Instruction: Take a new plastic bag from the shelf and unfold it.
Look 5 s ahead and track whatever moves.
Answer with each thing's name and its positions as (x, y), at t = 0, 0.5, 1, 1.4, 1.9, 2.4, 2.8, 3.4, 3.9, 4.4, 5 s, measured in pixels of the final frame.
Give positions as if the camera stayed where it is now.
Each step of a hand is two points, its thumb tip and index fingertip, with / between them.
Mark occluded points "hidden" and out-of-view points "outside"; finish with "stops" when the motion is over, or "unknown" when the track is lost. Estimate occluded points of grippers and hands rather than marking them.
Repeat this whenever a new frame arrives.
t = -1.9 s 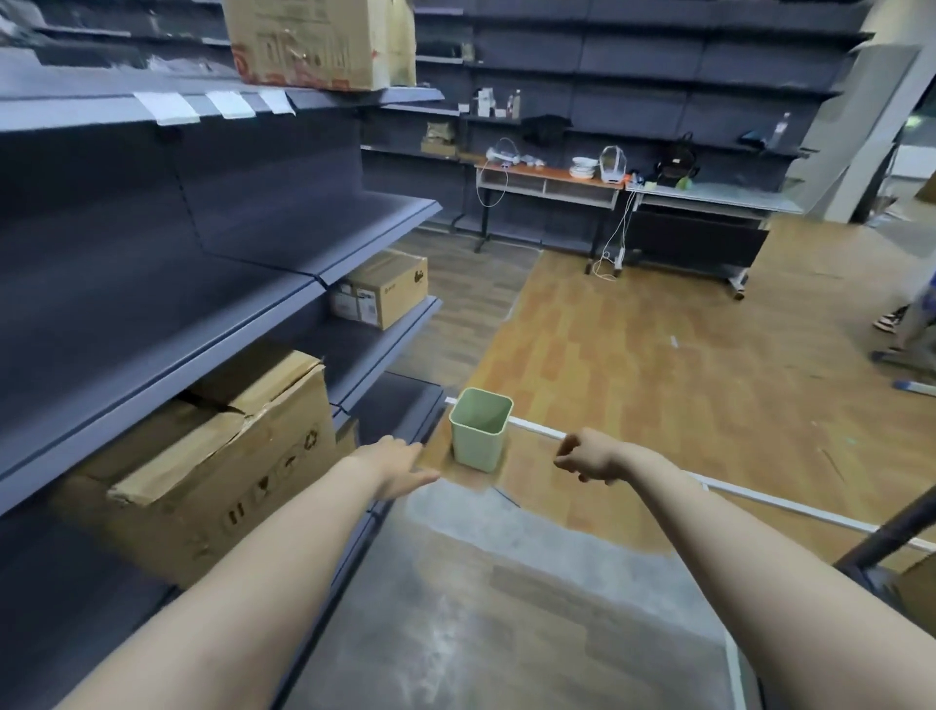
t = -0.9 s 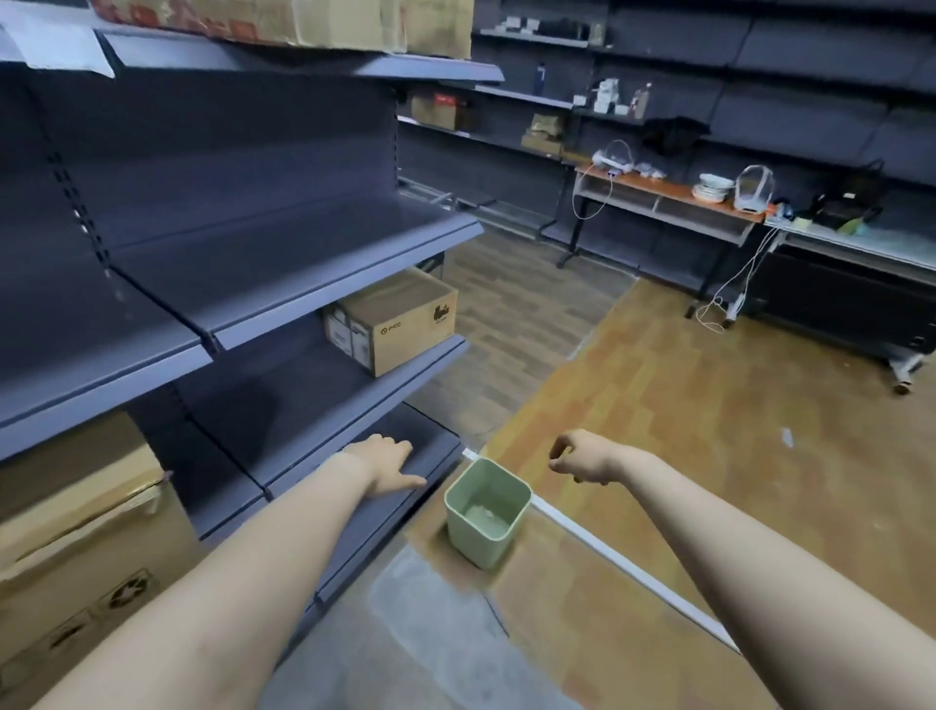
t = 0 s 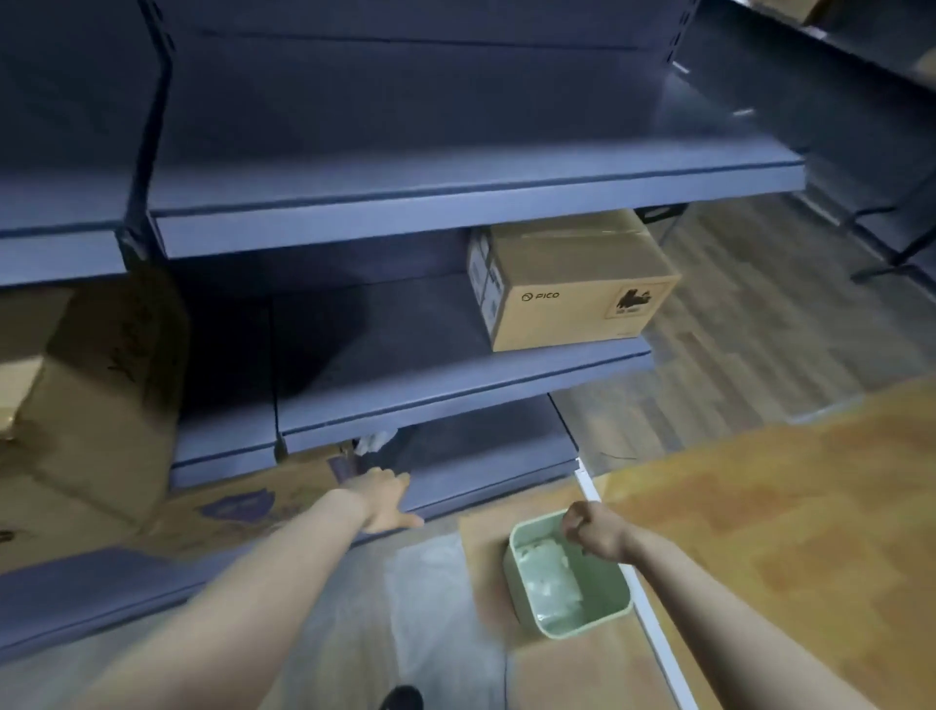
white plastic bag with blue print: (374, 441) (374, 441) (374, 441) (389, 421) (390, 428) (463, 436) (522, 506) (538, 533) (526, 517) (513, 549) (509, 518)
left hand: (424, 515)/(404, 472) (414, 516)/(400, 488) (418, 487)/(409, 465) (409, 435)/(392, 414) (391, 434)/(376, 428) (449, 434)/(448, 418) (499, 489)/(516, 481) (514, 509)/(512, 518) (514, 512)/(491, 470) (517, 508)/(520, 494) (483, 480)/(481, 483)
right hand: (564, 535)/(568, 539) (500, 513)/(505, 517) (495, 488)/(495, 492) (517, 479)/(517, 480) (516, 486)/(516, 488) (527, 486)/(527, 483) (544, 506)/(554, 485) (537, 521)/(546, 491) (530, 519)/(539, 505) (528, 526)/(517, 504) (537, 502)/(538, 509)

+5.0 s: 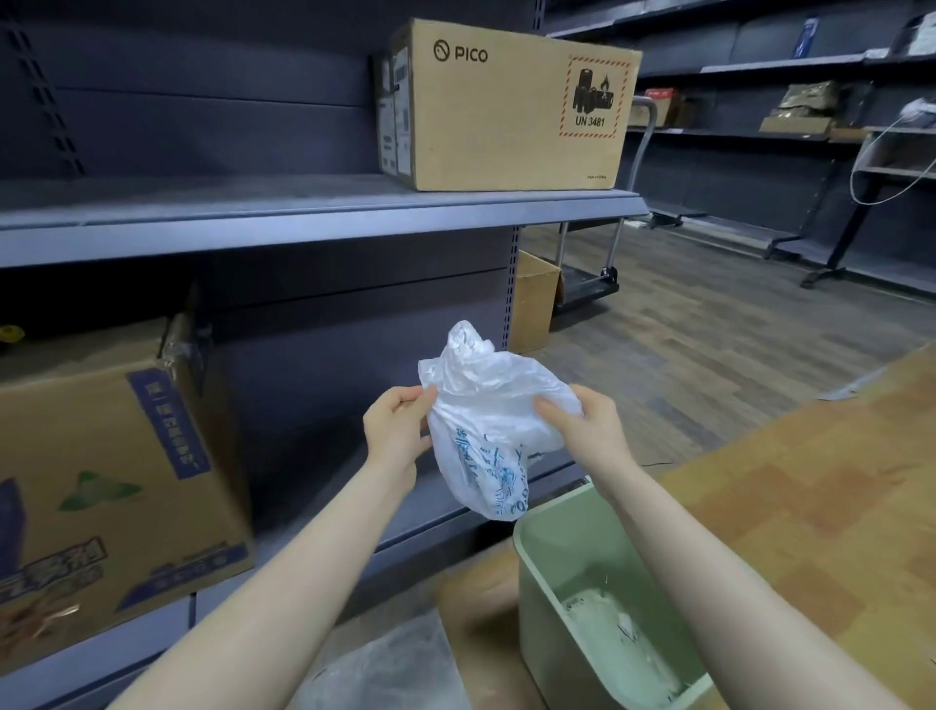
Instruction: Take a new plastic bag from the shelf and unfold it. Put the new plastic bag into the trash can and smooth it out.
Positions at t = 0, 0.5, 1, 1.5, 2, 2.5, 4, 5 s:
white plastic bag with blue print: (490, 422) (468, 392) (503, 434) (525, 393) (522, 394) (490, 403) (493, 459) (566, 447)
left hand: (434, 392)/(433, 397) (470, 405)/(471, 402) (469, 437)/(480, 435) (431, 374)/(415, 396) (478, 443)/(482, 426) (439, 390)/(454, 395) (469, 462)/(484, 428) (553, 526)/(536, 406)
right hand: (537, 401)/(542, 417) (478, 450)/(466, 434) (519, 415)/(528, 417) (567, 390)/(570, 404) (573, 393)/(571, 405) (502, 444)/(533, 391) (562, 403)/(509, 404) (608, 358)/(602, 348)

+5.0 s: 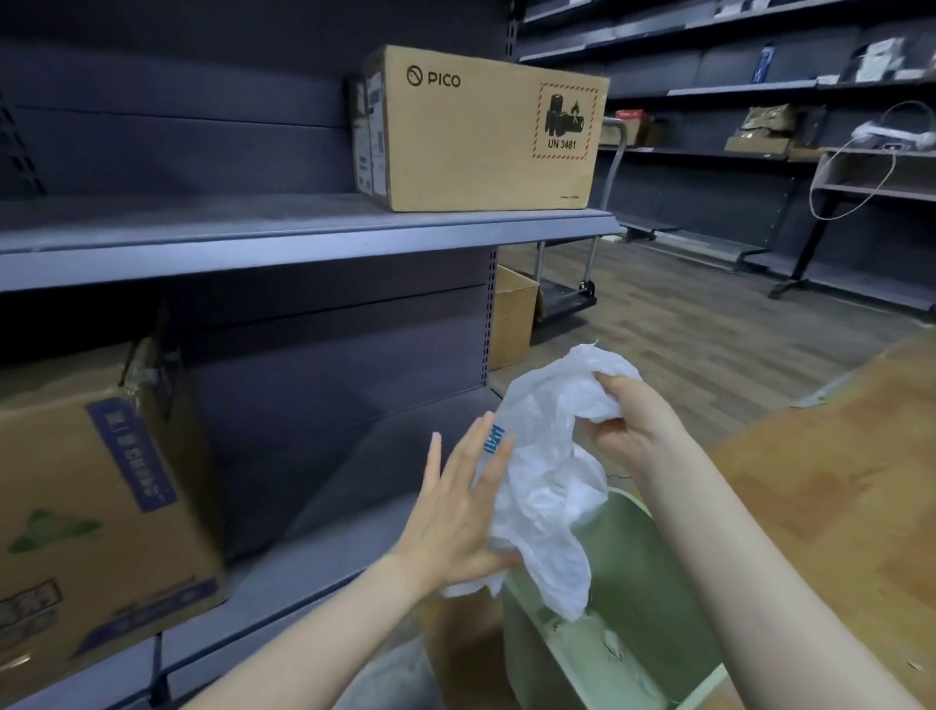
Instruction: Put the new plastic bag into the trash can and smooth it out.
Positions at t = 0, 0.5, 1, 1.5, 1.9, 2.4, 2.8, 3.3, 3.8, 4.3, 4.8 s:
white plastic bag with blue print: (544, 468) (511, 397) (535, 443) (637, 415) (651, 444) (660, 483) (626, 515) (611, 577) (634, 609) (640, 591) (649, 595)
left hand: (534, 549)/(514, 427) (479, 345)/(482, 353) (558, 352)/(532, 348) (494, 365)/(502, 362) (467, 389)/(486, 396) (579, 562)/(559, 430) (518, 530)/(515, 456) (555, 578)/(562, 487) (579, 599)/(630, 533) (535, 576)/(597, 564) (532, 612)/(523, 610)
right hand: (585, 376)/(578, 366) (505, 377)/(565, 290) (576, 279)/(562, 193) (771, 270)/(744, 255) (789, 316)/(799, 327) (748, 379)/(724, 391) (708, 440)/(675, 456) (678, 590)/(656, 550) (659, 665)/(635, 579) (724, 667)/(689, 648) (745, 684)/(685, 641)

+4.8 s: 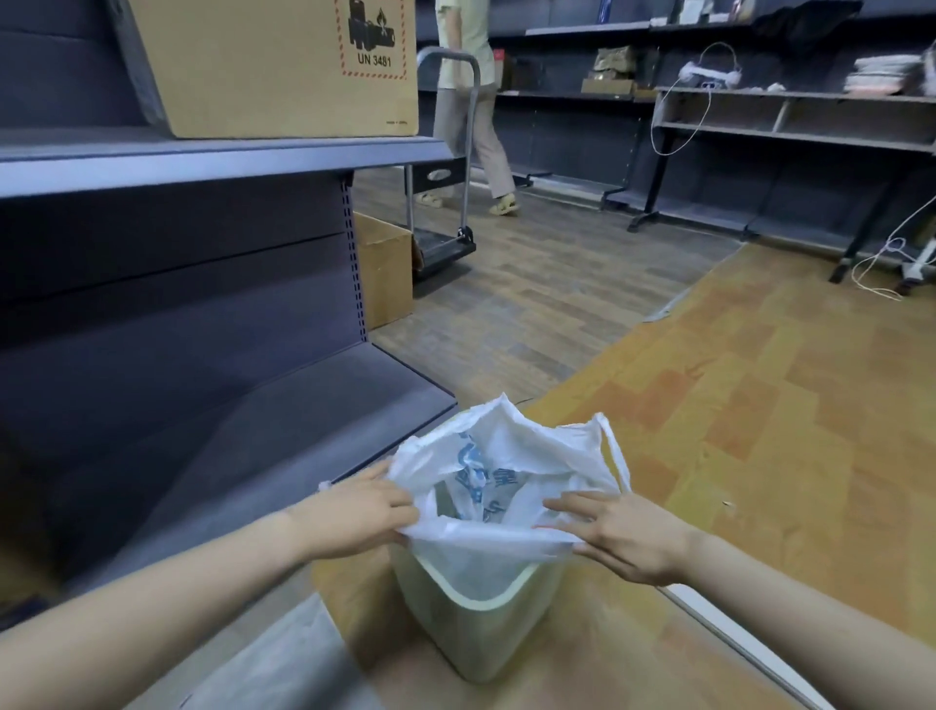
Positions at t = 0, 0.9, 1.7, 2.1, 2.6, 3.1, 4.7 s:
white plastic bag with blue print: (497, 490) (484, 507) (475, 533) (471, 529) (473, 537) (486, 544) hidden
left hand: (396, 534)/(387, 534) (390, 560)/(418, 559) (406, 588)/(400, 521) (426, 530)/(415, 529) (442, 535)/(403, 552) (448, 533)/(421, 523) unknown
right hand: (567, 539)/(533, 522) (544, 563)/(516, 563) (542, 535)/(547, 474) (537, 537)/(555, 463) (544, 539)/(557, 466) (555, 567)/(573, 490) unknown

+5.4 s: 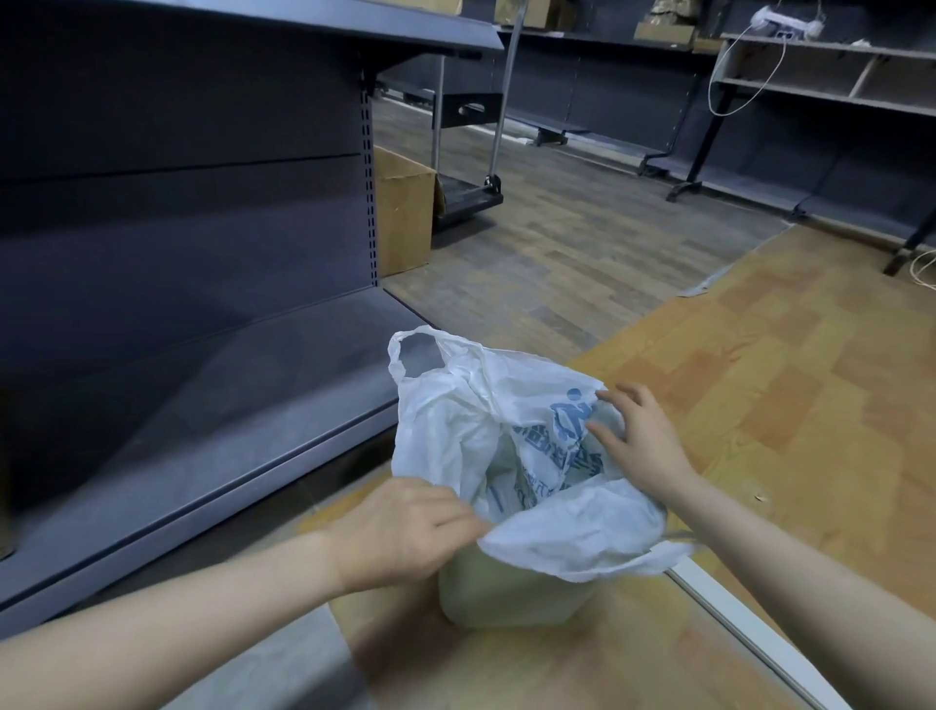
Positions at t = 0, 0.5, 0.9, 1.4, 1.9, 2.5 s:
white plastic bag with blue print: (519, 461) (523, 449) (533, 468) (532, 480) (527, 473) (495, 492)
light green trash can: (515, 564) (515, 564) (515, 564) (515, 564) (515, 564) (477, 585)
left hand: (457, 517)/(480, 520) (482, 505)/(503, 503) (430, 504)/(426, 534) (462, 447)/(443, 451) (427, 406)/(468, 369) (433, 426)/(377, 423)
right hand: (591, 417)/(597, 390) (634, 537)/(582, 505) (704, 550)/(655, 514) (720, 509)/(700, 494) (666, 454)/(666, 478) (593, 498)/(620, 472)

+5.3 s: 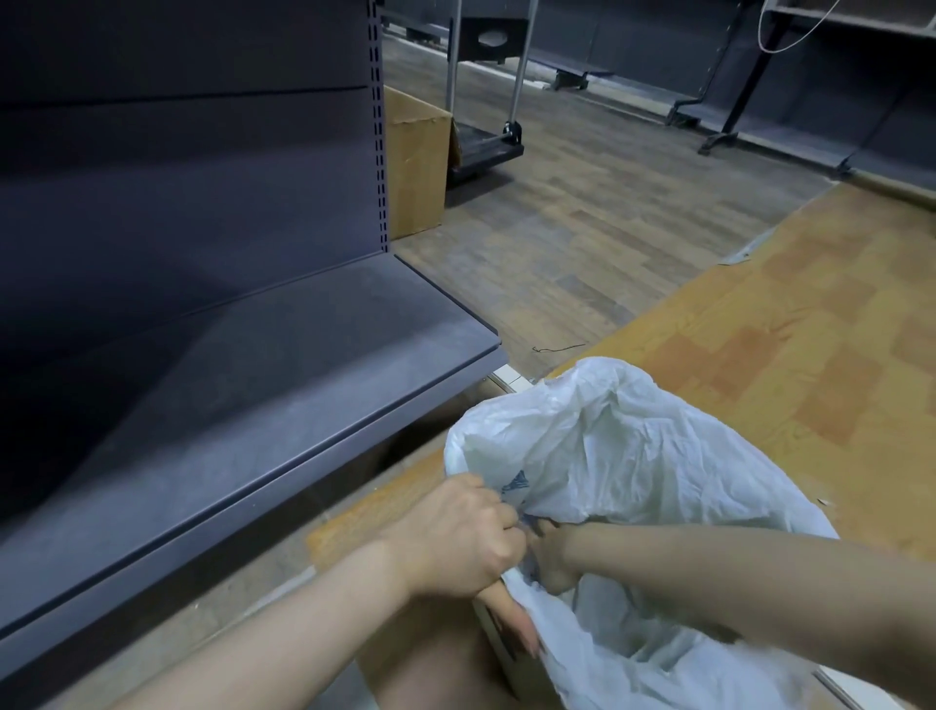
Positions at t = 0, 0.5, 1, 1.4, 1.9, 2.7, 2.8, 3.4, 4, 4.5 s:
white plastic bag with blue print: (629, 505) (632, 516) (635, 523) (627, 542) (622, 527) (632, 586) (626, 593) (616, 564) (581, 604) (608, 527)

